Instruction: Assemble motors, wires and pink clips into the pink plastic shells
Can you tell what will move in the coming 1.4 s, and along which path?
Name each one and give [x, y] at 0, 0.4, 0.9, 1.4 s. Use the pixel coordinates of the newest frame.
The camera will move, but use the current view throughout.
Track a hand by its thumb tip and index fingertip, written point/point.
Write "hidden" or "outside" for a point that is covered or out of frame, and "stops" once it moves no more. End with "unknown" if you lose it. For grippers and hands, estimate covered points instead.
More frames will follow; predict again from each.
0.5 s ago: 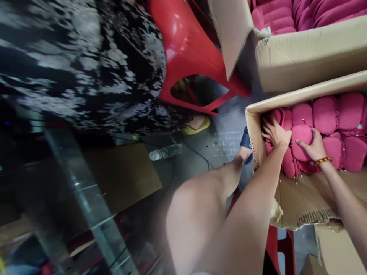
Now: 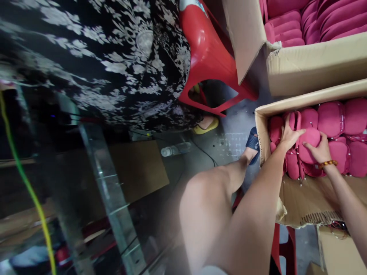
pink fabric-covered shell: [292, 121] [285, 120] [278, 123] [274, 128]
left hand: [300, 124]/[293, 119] [293, 123]/[286, 122] [285, 126]/[276, 125] [289, 128]/[286, 120]

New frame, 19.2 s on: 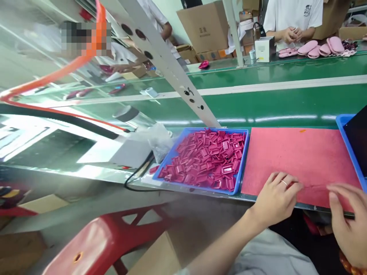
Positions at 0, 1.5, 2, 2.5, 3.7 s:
pink plastic shell with wired motor: hidden hidden outside [317, 173] [314, 171]
left hand: [294, 193]/[301, 190] [302, 177]/[316, 177] outside [288, 173]/[292, 163] [303, 168]/[305, 172]

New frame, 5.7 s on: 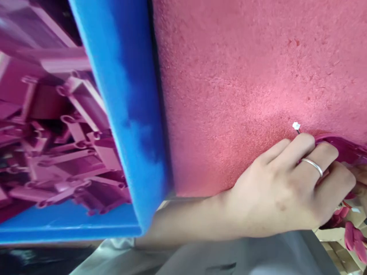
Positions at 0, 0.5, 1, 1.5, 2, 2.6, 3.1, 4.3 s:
pink plastic shell with wired motor: [343, 157] [347, 164] [354, 175] [343, 171] [345, 174] [341, 170] [344, 171] outside
left hand: [337, 174]/[330, 180] [325, 166]/[326, 171] [334, 173]/[346, 172] [343, 170]/[335, 168] [354, 167]/[330, 180] [345, 175]/[341, 169] [345, 170]/[327, 174] outside

